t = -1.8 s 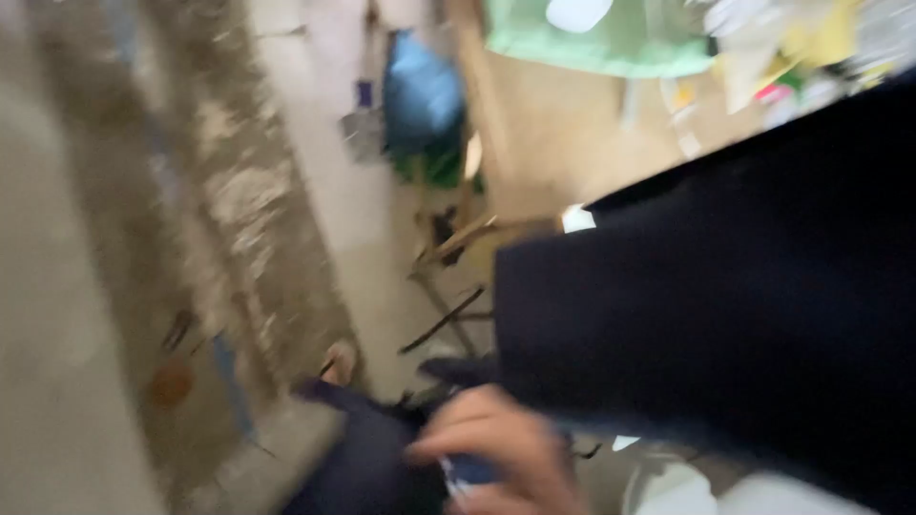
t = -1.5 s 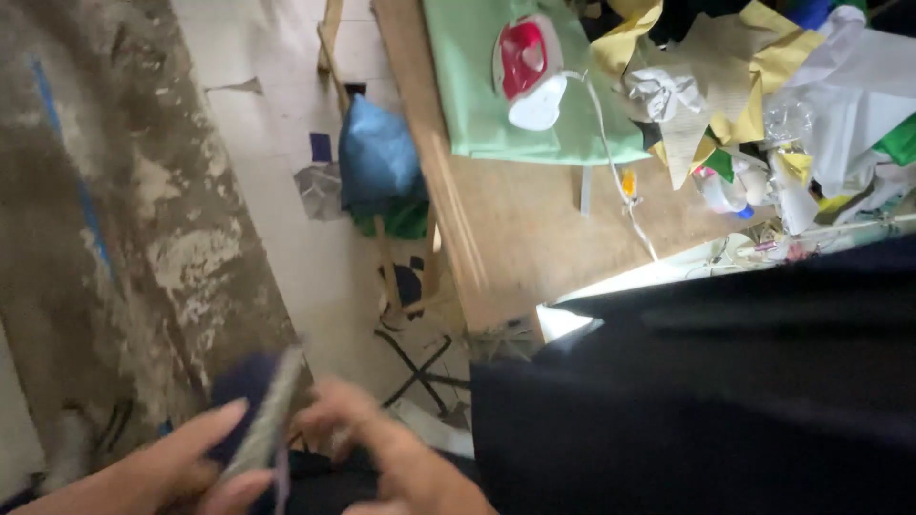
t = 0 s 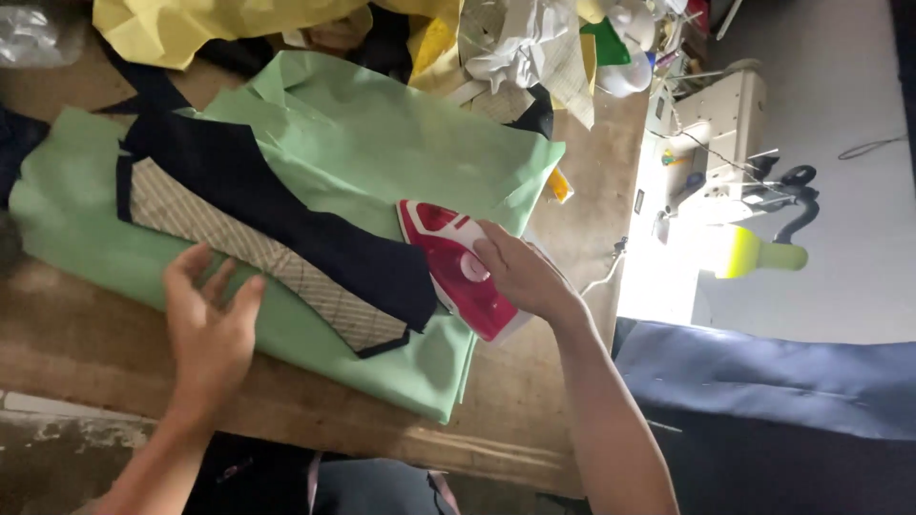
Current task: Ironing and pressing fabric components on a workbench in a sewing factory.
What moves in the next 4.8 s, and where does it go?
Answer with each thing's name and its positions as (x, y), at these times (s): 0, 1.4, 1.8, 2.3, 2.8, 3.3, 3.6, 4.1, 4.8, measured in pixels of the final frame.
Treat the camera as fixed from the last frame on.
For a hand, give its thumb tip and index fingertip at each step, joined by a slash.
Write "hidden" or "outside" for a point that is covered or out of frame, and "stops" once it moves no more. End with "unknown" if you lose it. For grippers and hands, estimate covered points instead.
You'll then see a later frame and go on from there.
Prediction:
pink and white iron: (465, 269) (483, 223) stops
left hand: (252, 277)/(209, 248) (298, 268)/(290, 271) (283, 258)/(283, 270) (283, 253)/(286, 256) (294, 254)/(296, 260) (301, 252)/(295, 265) (303, 251)/(297, 262) (314, 252)/(303, 263) (305, 268)/(306, 272)
right hand: (475, 236)/(472, 239) (356, 256)/(352, 249) (322, 262)/(324, 241) (326, 251)/(326, 219) (328, 231)/(343, 227) (328, 238)/(348, 206) (331, 258)/(339, 204) (353, 234)/(366, 208) (335, 254)/(354, 223)

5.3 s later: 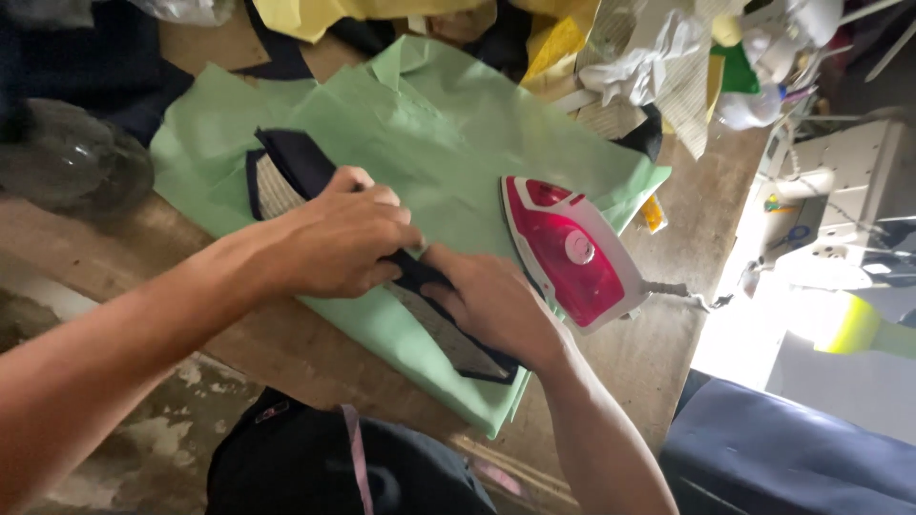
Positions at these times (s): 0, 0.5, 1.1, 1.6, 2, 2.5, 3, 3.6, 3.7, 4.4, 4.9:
navy collar piece with striped lining: (386, 260) (354, 296) (364, 312) (379, 297) (369, 269) (386, 250) (390, 247) (395, 231) (396, 228) (388, 225) (385, 221)
left hand: (399, 272)/(403, 248) (411, 304)/(384, 299) (406, 306)/(403, 307) (407, 318)/(414, 295) (410, 279)/(404, 253) (409, 249)/(444, 245) (428, 295)/(428, 291) (412, 285)/(410, 290) (414, 286)/(412, 290) (400, 282)/(409, 281) (391, 291)/(412, 283)
right hand: (425, 290)/(430, 272) (451, 320)/(448, 317) (453, 328)/(451, 331) (454, 332)/(457, 331) (428, 321)/(435, 320) (435, 296)/(443, 290) (436, 288)/(447, 302) (439, 292)/(449, 297) (441, 300)/(451, 303) (470, 309)/(498, 266) (454, 309)/(453, 293)

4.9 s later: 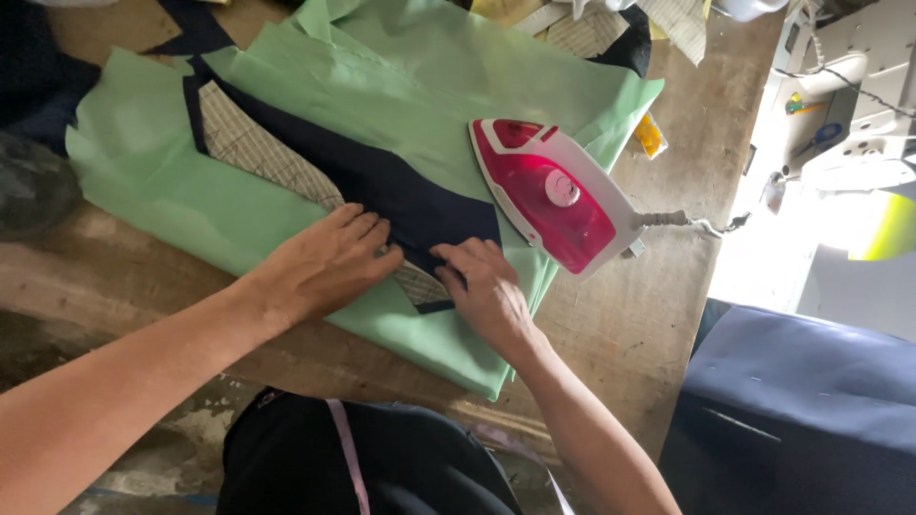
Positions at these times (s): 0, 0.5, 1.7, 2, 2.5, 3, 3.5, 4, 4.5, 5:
navy collar piece with striped lining: (346, 189) (349, 188) (352, 185) (350, 182) (341, 188) (341, 187) (303, 172) (286, 170) (292, 173) (297, 174)
pink and white iron: (554, 195) (554, 195) (554, 195) (554, 195) (554, 195) (554, 195) (554, 195) (555, 238) (503, 291) (488, 281)
left hand: (368, 262)/(388, 252) (407, 298)/(401, 260) (436, 350)/(442, 276) (438, 353)/(449, 275) (445, 363)/(459, 277) (451, 358)/(458, 281) (406, 306)/(422, 267) (415, 321)/(412, 271) (417, 326)/(418, 264) (391, 307)/(400, 274)
right hand: (437, 272)/(433, 255) (440, 272)/(435, 271) (488, 310)/(476, 293) (502, 289)/(497, 273) (483, 249)/(495, 249) (453, 350)/(479, 284) (572, 190)/(594, 156) (546, 216)/(551, 180) (510, 296)/(506, 253) (496, 291)/(484, 247)

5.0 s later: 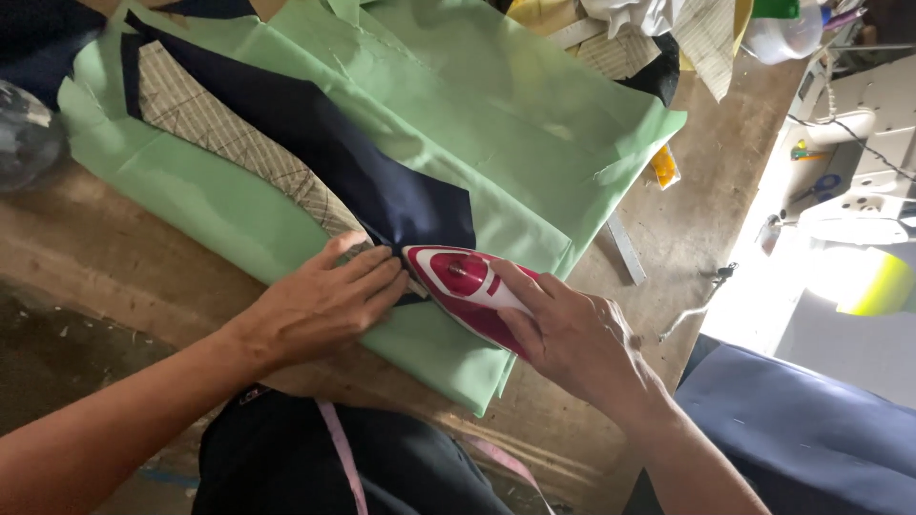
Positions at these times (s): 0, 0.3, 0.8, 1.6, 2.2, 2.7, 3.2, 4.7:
navy collar piece with striped lining: (308, 164) (304, 162) (303, 162) (296, 168) (296, 170) (302, 168) (298, 168) (347, 213)
pink and white iron: (491, 298) (481, 291) (453, 265) (431, 258) (425, 251) (466, 276) (433, 259) (449, 287)
left hand: (388, 314)/(402, 281) (369, 296)/(385, 280) (374, 279)/(382, 272) (326, 258)/(331, 219) (324, 246)/(326, 219) (341, 271)/(342, 208) (329, 246)/(324, 219) (348, 244)/(355, 241)
right hand: (502, 312)/(493, 264) (493, 301)/(479, 251) (456, 276)/(444, 226) (425, 253)/(416, 207) (410, 244)/(405, 203) (455, 277)/(445, 229) (420, 253)/(414, 208) (443, 287)/(441, 238)

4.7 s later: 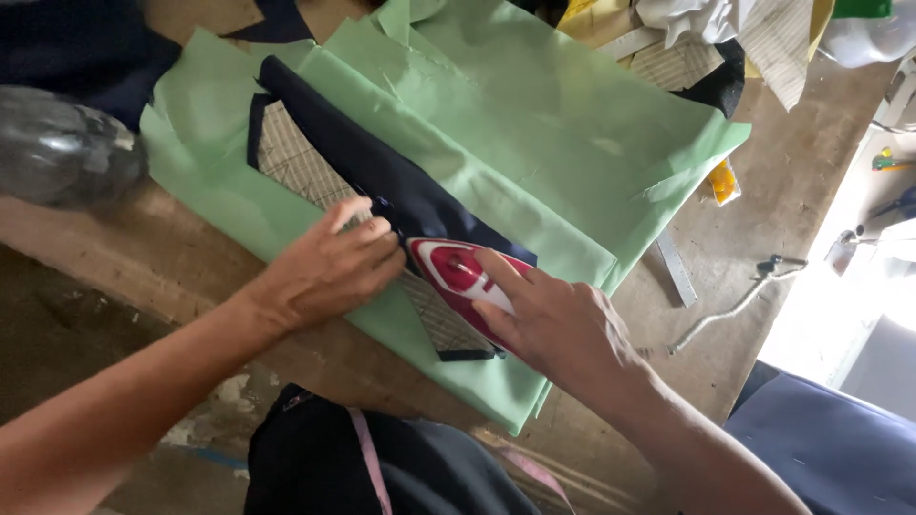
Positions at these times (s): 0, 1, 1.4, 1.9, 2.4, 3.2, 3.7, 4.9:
navy collar piece with striped lining: (389, 222) (387, 214) (385, 214) (379, 211) (386, 213) (406, 239) stops
pink and white iron: (487, 298) (493, 298) (469, 274) (460, 267) (505, 308) (482, 291) (484, 285) (562, 283)
left hand: (389, 252)/(396, 249) (383, 248)/(383, 234) (376, 242)/(374, 238) (366, 237)/(370, 236) (365, 225)/(367, 234) (367, 216)/(389, 210) (359, 218)/(364, 230) (359, 215)/(366, 224)
right hand: (481, 300)/(481, 249) (486, 302)/(486, 254) (460, 274)/(461, 225) (448, 264)/(451, 221) (496, 318)/(496, 268) (477, 302)/(479, 253) (477, 293)/(475, 246) (554, 264)/(558, 228)

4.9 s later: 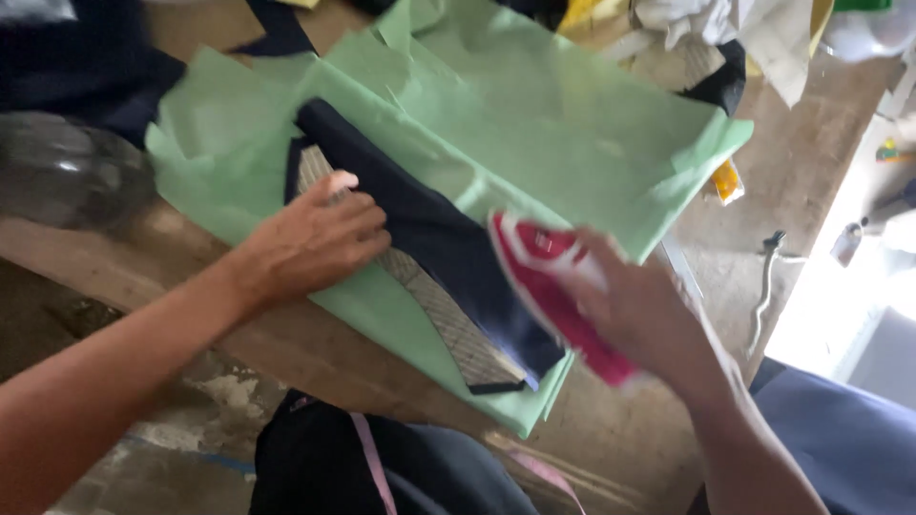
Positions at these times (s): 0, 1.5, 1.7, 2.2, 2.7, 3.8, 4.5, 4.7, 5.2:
navy collar piece with striped lining: (415, 250) (406, 258) (406, 256) (404, 263) (400, 259) (398, 254) stops
pink and white iron: (568, 293) (587, 284) (587, 284) (587, 284) (505, 285) (517, 323) (466, 287) (482, 289) (460, 281)
left hand: (365, 233)/(373, 241) (376, 244)/(373, 247) (370, 244)/(373, 246) (361, 242)/(366, 251) (356, 255)/(370, 253) (376, 300)/(393, 251) (351, 266)/(375, 254) (355, 263)/(371, 256) (348, 261)/(369, 247)
right hand: (559, 276)/(562, 240) (437, 271)/(409, 260) (440, 272)/(415, 264) (577, 271)/(597, 224) (508, 273)/(492, 233) (514, 343)/(506, 288) (461, 299)/(457, 245) (477, 300)/(468, 246) (450, 291)/(450, 238)

